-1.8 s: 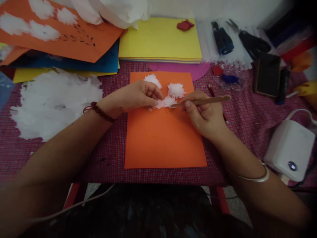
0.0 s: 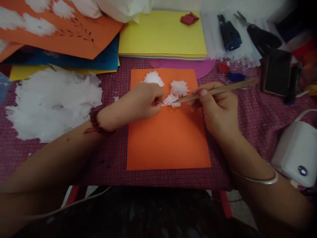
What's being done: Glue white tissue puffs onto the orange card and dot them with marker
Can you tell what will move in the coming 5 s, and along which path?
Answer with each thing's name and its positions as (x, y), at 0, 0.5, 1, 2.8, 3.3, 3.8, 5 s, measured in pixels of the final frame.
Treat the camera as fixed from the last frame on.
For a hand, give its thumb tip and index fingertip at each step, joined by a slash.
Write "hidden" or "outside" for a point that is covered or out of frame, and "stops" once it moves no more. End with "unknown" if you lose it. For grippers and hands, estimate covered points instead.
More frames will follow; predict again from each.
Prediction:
flat wooden stick: (216, 91) (209, 94) (215, 96) (212, 91) (211, 90) (207, 98) (207, 93)
small white tissue square: hidden hidden hidden (90, 94) (140, 112) (138, 104) (142, 117)
left hand: (156, 105)/(158, 108) (165, 105)/(169, 107) (170, 104)/(171, 103) (84, 98)/(83, 101) (141, 110)/(137, 114) (139, 102)/(137, 103) (138, 116)/(143, 108)
right hand: (198, 88)/(193, 97) (191, 91)/(186, 98) (196, 94)/(189, 102) (199, 92)/(200, 94) (202, 87)/(201, 92) (190, 97)/(186, 103) (194, 91)/(192, 97)

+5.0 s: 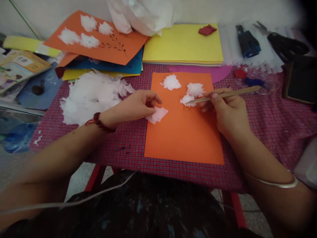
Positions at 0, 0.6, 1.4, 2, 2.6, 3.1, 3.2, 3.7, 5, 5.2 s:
flat wooden stick: (223, 95) (224, 95) (246, 93) (212, 111) (245, 96) (227, 94) (228, 92) (236, 89) (248, 86) (252, 85)
small white tissue square: (160, 114) (165, 105) (187, 101) (188, 100) hidden hidden hidden hidden hidden hidden
small white tissue square: (153, 118) (161, 113) (161, 113) (161, 113) (161, 113) (161, 113) (161, 113) (193, 114) (199, 104) (203, 102)
left hand: (157, 112)/(161, 106) (163, 106)/(164, 110) (181, 102)/(191, 98) (180, 101)/(190, 97) (178, 98)/(186, 97) (159, 107)/(165, 111) (157, 110)/(161, 115) (188, 111)/(182, 118) (192, 102)/(185, 112) (198, 100)/(195, 106)
right hand: (210, 93)/(207, 98) (210, 91)/(209, 97) (229, 89)/(222, 95) (197, 108)/(190, 108) (220, 96)/(212, 101) (218, 89)/(214, 95) (217, 89)/(214, 95) (225, 80)/(222, 89) (228, 87)/(228, 93) (230, 86)/(229, 92)

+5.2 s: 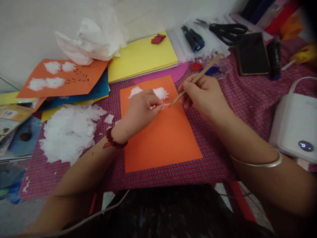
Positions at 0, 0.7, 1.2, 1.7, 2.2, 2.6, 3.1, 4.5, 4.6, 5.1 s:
flat wooden stick: (196, 79) (190, 84) (185, 89) (183, 92) (185, 89) (181, 93) (178, 96) (183, 91) (184, 91) (174, 103)
small white tissue square: (164, 106) (161, 112) (160, 107) hidden hidden hidden hidden hidden hidden hidden
small white tissue square: (118, 122) (118, 122) (118, 122) (118, 122) (118, 122) (126, 123) (144, 110) (161, 111) (162, 110) (160, 107)
left hand: (160, 105)/(160, 111) (155, 109)/(157, 112) (156, 98)/(155, 103) (150, 99)/(145, 106) (140, 92)/(142, 97) (119, 132)/(122, 126) (134, 111)/(134, 115) (150, 110)/(154, 107) (150, 109)/(154, 106) (149, 106)/(152, 107)
right hand: (181, 84)/(180, 91) (174, 89)/(176, 96) (171, 94)/(172, 99) (166, 93)/(170, 99) (178, 89)/(180, 93) (173, 94)/(174, 97) (163, 95)/(171, 101) (171, 90)/(173, 95) (171, 90)/(174, 95) (163, 105)/(163, 108)

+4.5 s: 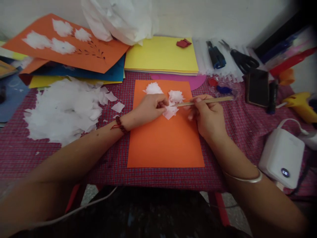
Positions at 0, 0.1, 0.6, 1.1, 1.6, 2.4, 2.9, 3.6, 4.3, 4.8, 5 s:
flat wooden stick: (205, 102) (207, 102) (195, 110) (212, 107) (201, 103) (196, 104) (197, 103) (204, 106) (216, 103) (202, 103) (203, 104)
small white tissue square: (118, 107) (118, 107) (118, 107) (118, 107) (119, 107) (162, 106) (169, 118) (171, 111) hidden hidden hidden
left hand: (163, 109)/(167, 108) (163, 108)/(167, 107) (162, 105)/(166, 108) (162, 105)/(167, 106) (124, 118)/(119, 114) (157, 104)/(155, 105) (165, 115)/(166, 117) (166, 109)/(166, 111) (163, 101)/(167, 105) (110, 99)/(116, 97) (111, 97)/(112, 98)
right hand: (193, 97)/(193, 102) (196, 97)/(195, 103) (183, 109)/(180, 112) (197, 104)/(191, 109) (192, 101)/(193, 104) (186, 100)/(185, 107) (184, 99)/(184, 104) (189, 102)/(187, 110) (204, 100)/(200, 106) (192, 103)/(193, 105) (194, 102)/(194, 105)

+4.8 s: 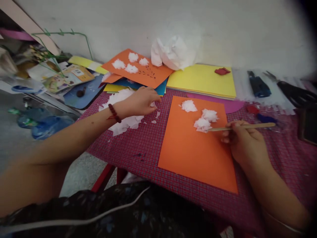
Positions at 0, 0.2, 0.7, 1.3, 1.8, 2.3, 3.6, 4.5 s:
flat wooden stick: (241, 127) (242, 127) (235, 129) (237, 128) (234, 127) (245, 128) (239, 129) (234, 129)
small white tissue square: (153, 104) (155, 105) (197, 120) (196, 139) (188, 130) (200, 128) (196, 126) (194, 119)
left hand: (154, 107)/(158, 106) (154, 105)/(153, 106) (200, 119)/(200, 118) (200, 135)/(197, 141) (189, 128)/(188, 129) (195, 124)/(198, 126) (193, 125)/(200, 128) (191, 120)/(197, 113)
right hand: (229, 124)/(229, 126) (231, 124)/(230, 126) (223, 124)/(222, 130) (223, 122)/(222, 126) (224, 121)/(222, 126) (235, 121)/(231, 126) (229, 123)/(226, 128) (223, 124)/(220, 128)

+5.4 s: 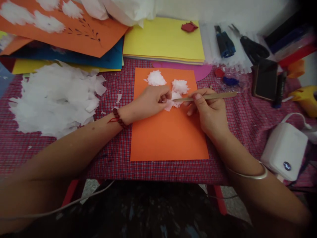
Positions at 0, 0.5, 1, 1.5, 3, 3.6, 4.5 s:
flat wooden stick: (205, 97) (204, 102) (190, 114) (210, 95) (215, 96) (209, 95) (209, 95)
small white tissue square: hidden hidden hidden hidden (165, 97) (158, 100) (161, 107)
left hand: (166, 104)/(169, 103) (166, 103)/(169, 101) (161, 98)/(163, 97) (162, 114)/(167, 115) (166, 95)/(162, 96) (159, 102)/(157, 99) (163, 107)/(159, 106)
right hand: (195, 93)/(190, 100) (194, 98)/(187, 104) (182, 113)/(177, 116) (200, 92)/(198, 97) (205, 89)/(201, 98) (200, 88)/(196, 98) (200, 86)/(195, 98)

